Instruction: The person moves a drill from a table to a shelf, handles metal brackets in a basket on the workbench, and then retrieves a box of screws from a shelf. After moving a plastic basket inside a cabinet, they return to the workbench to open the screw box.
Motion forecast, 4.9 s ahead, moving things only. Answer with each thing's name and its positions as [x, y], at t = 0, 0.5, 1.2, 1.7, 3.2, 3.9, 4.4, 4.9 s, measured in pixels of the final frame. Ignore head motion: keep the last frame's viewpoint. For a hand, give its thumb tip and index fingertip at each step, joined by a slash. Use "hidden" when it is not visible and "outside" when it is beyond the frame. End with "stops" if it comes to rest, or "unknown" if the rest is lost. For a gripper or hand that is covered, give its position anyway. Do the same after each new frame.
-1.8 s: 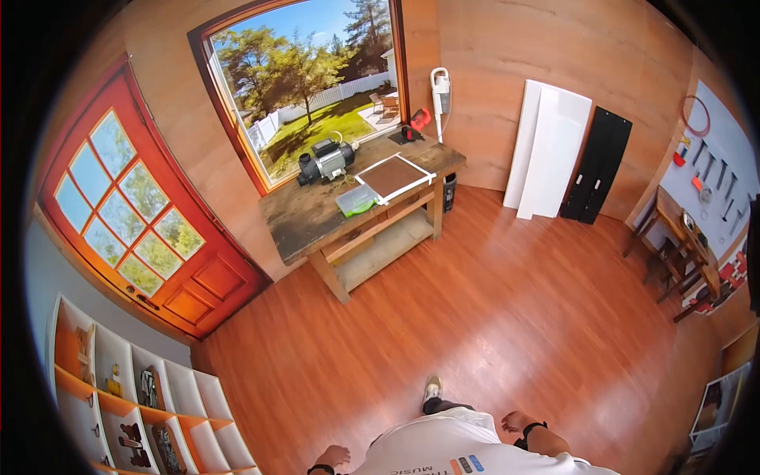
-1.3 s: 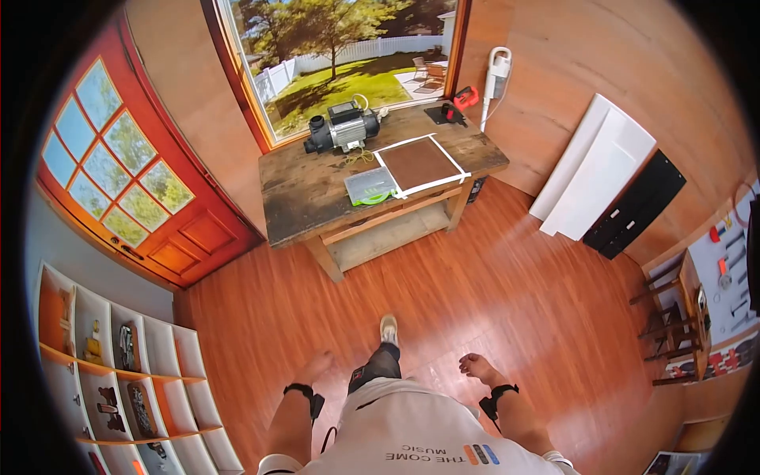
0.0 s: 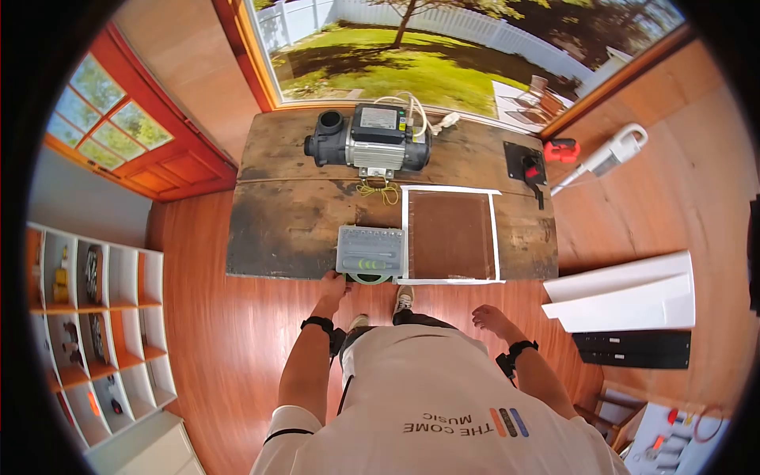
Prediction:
clear and green plastic screw box: [370, 253] [371, 252] [368, 252] [377, 250] [393, 221] stops
left hand: [342, 275]/[346, 276] [342, 278]/[342, 283] [345, 282]/[341, 286] [354, 280]/[348, 283] [379, 239]/[380, 229] [392, 250]/[392, 243] stops
right hand: [476, 315]/[472, 316] [406, 279]/[403, 279] [379, 288]/[374, 281] [395, 283]/[391, 286] [385, 232]/[386, 240] [405, 246]/[401, 250] [406, 243]/[403, 242] [403, 247]/[401, 242]

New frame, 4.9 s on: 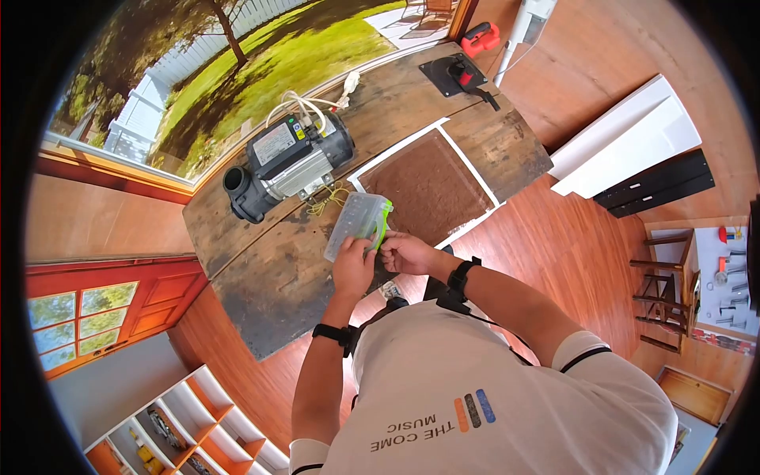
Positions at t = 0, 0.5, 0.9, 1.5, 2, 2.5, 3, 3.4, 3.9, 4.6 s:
clear and green plastic screw box: [360, 226] [359, 217] [356, 214] [352, 230] [350, 227] [354, 226] [351, 216] [357, 217] [350, 234] [351, 242]
small metal screw: hidden hidden hidden hidden hidden hidden hidden hidden [427, 243] [421, 317]
left hand: [373, 253]/[369, 245] [356, 242]/[357, 237] [357, 232]/[358, 227] [354, 242]/[358, 232] [351, 242]/[355, 235] [356, 230]/[357, 223] [360, 245]/[348, 233] [366, 248]/[356, 240] [373, 270]/[368, 261] [419, 320]/[417, 313]
right hand: [384, 246]/[378, 243] [373, 243]/[357, 238] [363, 230]/[359, 233] [366, 215]/[367, 228] [358, 215]/[359, 228] [370, 219]/[368, 227] [362, 227]/[365, 231] [379, 230]/[382, 238] [430, 249]/[436, 256] [432, 326]/[427, 321]

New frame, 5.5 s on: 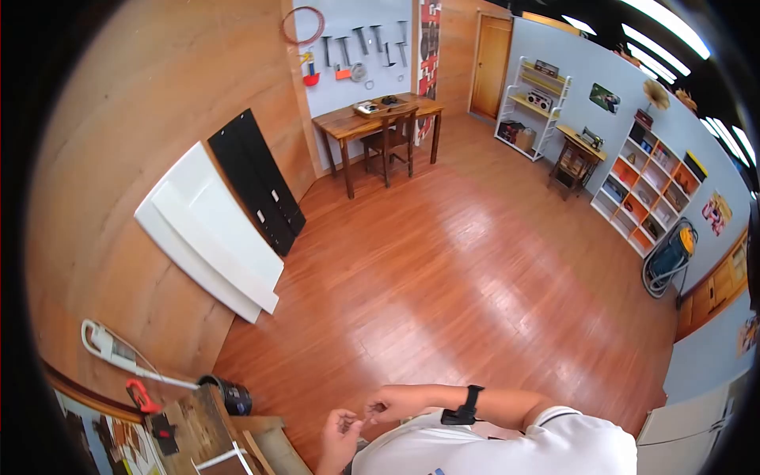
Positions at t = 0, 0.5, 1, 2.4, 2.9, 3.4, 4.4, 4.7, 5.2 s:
small metal screw: [362, 422] [407, 320] [428, 244] hidden hidden hidden [561, 128] [564, 124] hidden
left hand: [357, 421]/[353, 419] [400, 319]/[401, 317] [424, 246]/[426, 247] [520, 139]/[520, 139] unknown
right hand: [375, 424]/[374, 421] [415, 325]/[412, 325] [431, 246]/[426, 247] [519, 144]/[519, 145] unknown

